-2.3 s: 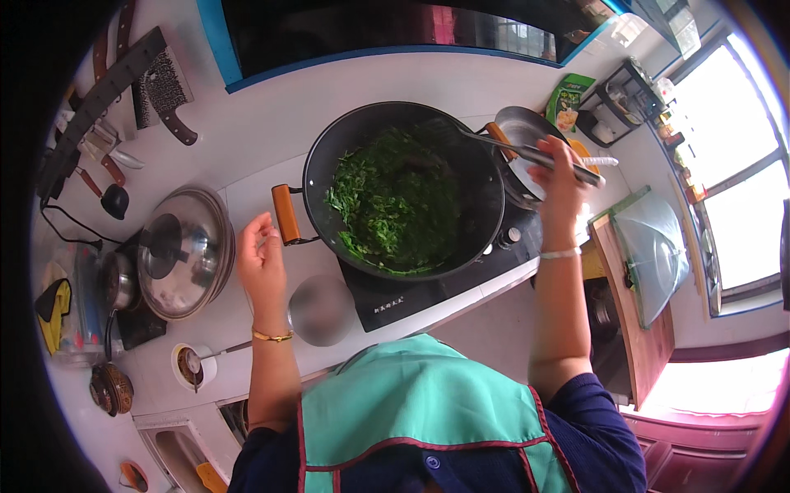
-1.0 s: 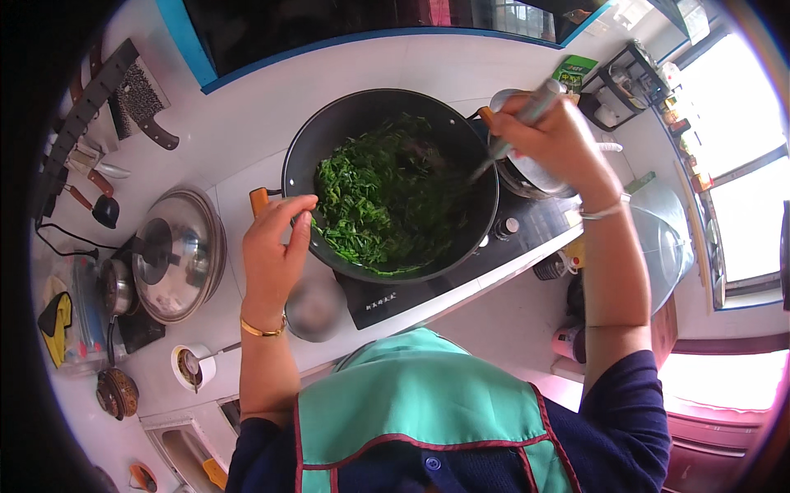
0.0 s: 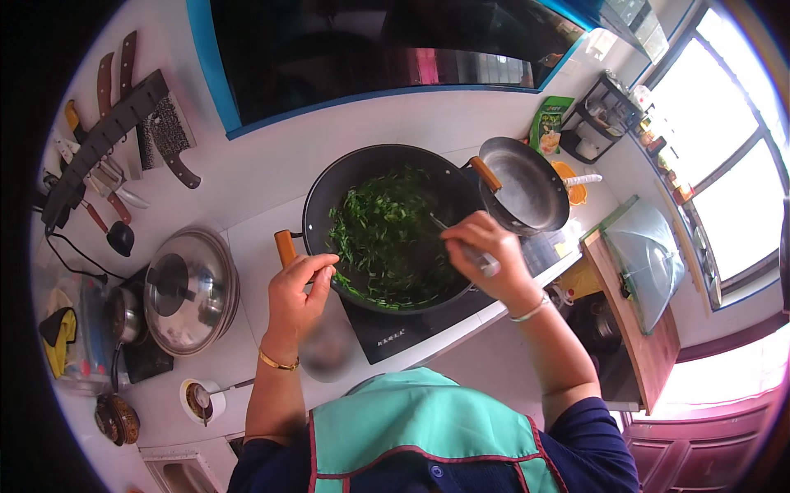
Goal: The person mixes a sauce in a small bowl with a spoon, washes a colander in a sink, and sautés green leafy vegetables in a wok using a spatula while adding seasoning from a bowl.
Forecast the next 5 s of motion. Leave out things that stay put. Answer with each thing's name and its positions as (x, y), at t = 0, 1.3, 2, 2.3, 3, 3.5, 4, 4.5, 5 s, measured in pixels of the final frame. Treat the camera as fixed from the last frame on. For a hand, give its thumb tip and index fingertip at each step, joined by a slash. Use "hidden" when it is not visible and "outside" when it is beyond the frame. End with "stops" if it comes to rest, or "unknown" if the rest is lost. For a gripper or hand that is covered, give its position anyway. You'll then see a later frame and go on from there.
metal slotted spatula: (454, 238) (451, 295) stops
chopped green leafy vegetables: (388, 238) (357, 226) stops
white seasoning bowl: hidden (582, 148) (582, 148) (582, 148) (581, 149) (598, 157) (648, 206) (644, 260) (546, 279)
small metal spoon: hidden hidden hidden hidden (580, 151) (591, 164) (636, 211) (596, 225) (482, 236)
round translucent white lid: hidden (585, 144) (585, 144) (585, 144) (596, 180) (597, 190) stops
left hand: (326, 269)/(331, 259) (575, 290)/(585, 289) (623, 174)/(622, 171) (583, 150)/(578, 148) (570, 147)/(567, 148) (586, 158)/(584, 158) (641, 207)/(628, 199) (629, 275)/(593, 254) (515, 297)/(452, 269)
right hand: (459, 252)/(456, 244) (558, 278)/(554, 264) (619, 188)/(616, 184) (599, 157)/(597, 153) (598, 182)/(596, 179) (602, 169)/(596, 169) (650, 207)/(637, 196) (633, 213)/(624, 220) (536, 211)/(523, 221)

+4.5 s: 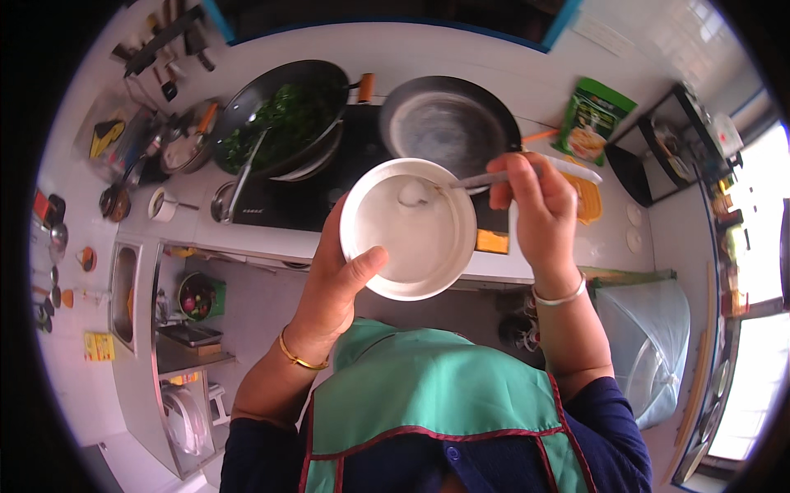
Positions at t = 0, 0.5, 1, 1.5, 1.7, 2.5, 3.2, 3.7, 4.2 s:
white seasoning bowl: (409, 229) (205, 136) (208, 115) (190, 136) (188, 143) (213, 113) (277, 112) (379, 73) (649, 175)
small metal spoon: (467, 184) (271, 124) (277, 105) (308, 64) (316, 63) (350, 65) (317, 64) (418, 67) (639, 190)
left hand: (385, 250)/(376, 192) (199, 152)/(214, 131) (197, 125)/(210, 119) (175, 149)/(182, 144) (172, 155)/(178, 151) (195, 123)/(202, 119) (257, 120)/(255, 121) (356, 72)/(358, 76) (642, 163)/(632, 169)
right hand: (508, 165)/(488, 175) (261, 92)/(262, 104) (272, 70)/(267, 86) (310, 39)/(305, 50) (322, 40)/(316, 51) (351, 38)/(346, 50) (333, 31)/(323, 45) (452, 36)/(447, 45) (663, 188)/(663, 185)

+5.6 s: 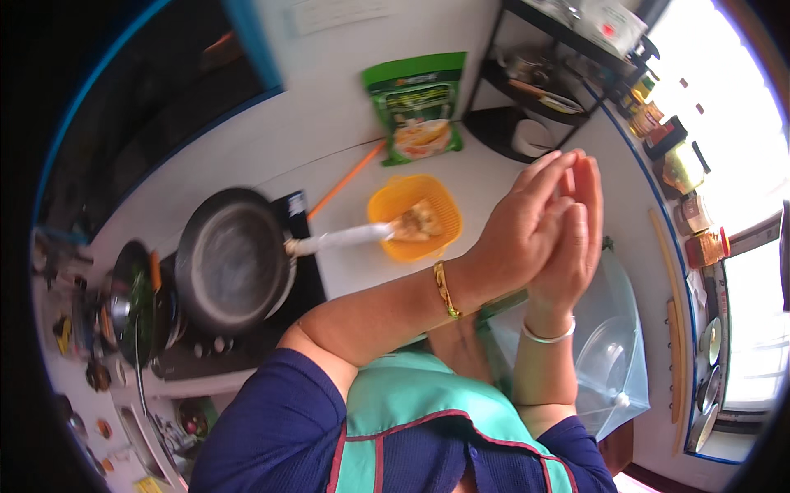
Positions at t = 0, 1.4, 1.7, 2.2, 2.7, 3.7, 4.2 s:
metal slotted spatula: (141, 385) (108, 325) (112, 291) (94, 325) (97, 340) (112, 341) (110, 355)
chopped green leafy vegetables: (141, 311) (118, 328) (126, 318) (105, 333) stops
left hand: (556, 200)/(561, 153) (101, 330)/(101, 321) (109, 326)/(108, 318) (107, 323)/(107, 316) (106, 319)/(105, 312) (109, 313)/(109, 305) (110, 312)/(110, 304)
right hand: (571, 204)/(578, 159) (95, 306)/(105, 309) (111, 287)/(110, 282) (99, 333)/(98, 329) (76, 335)/(87, 335) (93, 309)/(106, 323) (97, 334)/(104, 335)

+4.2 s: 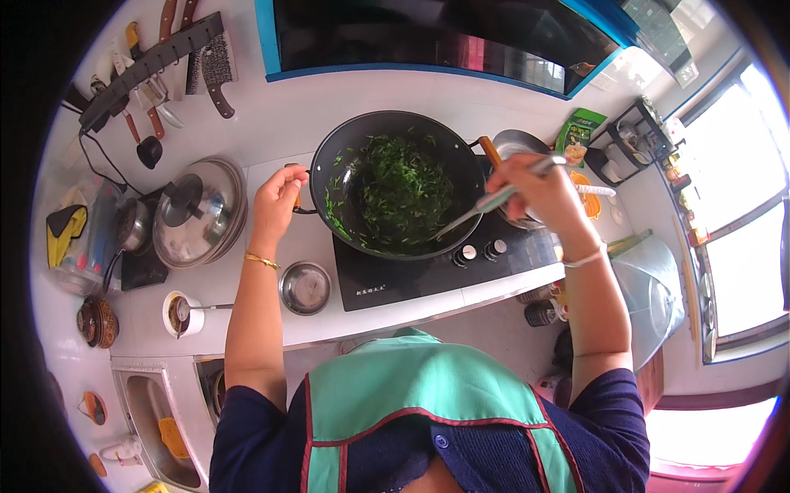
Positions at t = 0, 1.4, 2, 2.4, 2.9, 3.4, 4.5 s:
metal slotted spatula: (481, 207) (454, 195) (445, 187) (434, 140) (438, 130) (463, 137) (491, 189)
chopped green leafy vegetables: (395, 191) (379, 204) (382, 192) (374, 188) (368, 190) (375, 193) (370, 196)
right hand: (502, 166)/(493, 176) (493, 209)/(482, 206) (460, 203)/(452, 198) (434, 140)/(429, 139) (412, 72)/(434, 95) (481, 72)/(484, 102) (515, 176)/(500, 175)

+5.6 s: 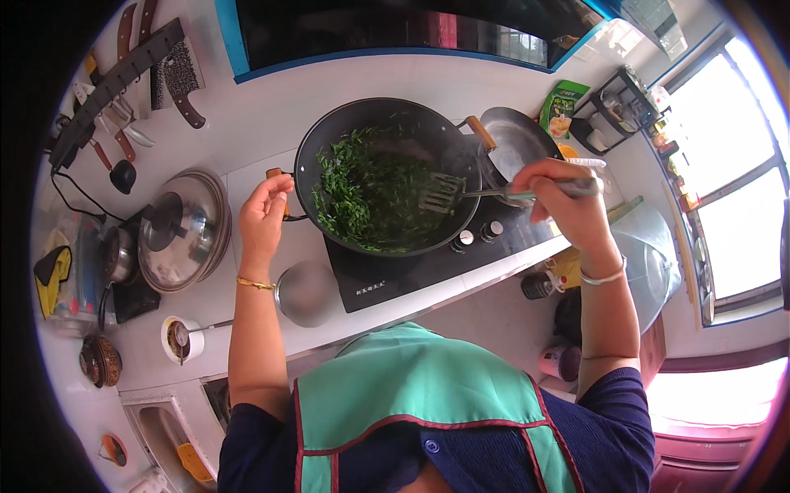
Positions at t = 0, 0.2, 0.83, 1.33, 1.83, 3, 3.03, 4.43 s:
metal slotted spatula: (506, 194) (458, 176) (450, 221) (440, 183) (439, 145) (463, 182) (455, 188) (460, 219)
chopped green leafy vegetables: (370, 191) (384, 185) (370, 199) (379, 192) (373, 195) (385, 180) (385, 180) (357, 188)
left hand: (282, 194)/(288, 178) (284, 191)/(290, 176) (283, 196)/(288, 180) (285, 193)/(290, 178) (286, 192)/(292, 177) (287, 190)/(293, 175) (288, 190)/(294, 175) (278, 259)/(283, 251)
right hand: (521, 181)/(505, 181) (472, 175)/(460, 173) (486, 239)/(470, 239) (454, 195)/(445, 192) (425, 96)/(442, 124) (470, 192)/(459, 181) (460, 195)/(449, 185) (488, 211)/(470, 210)

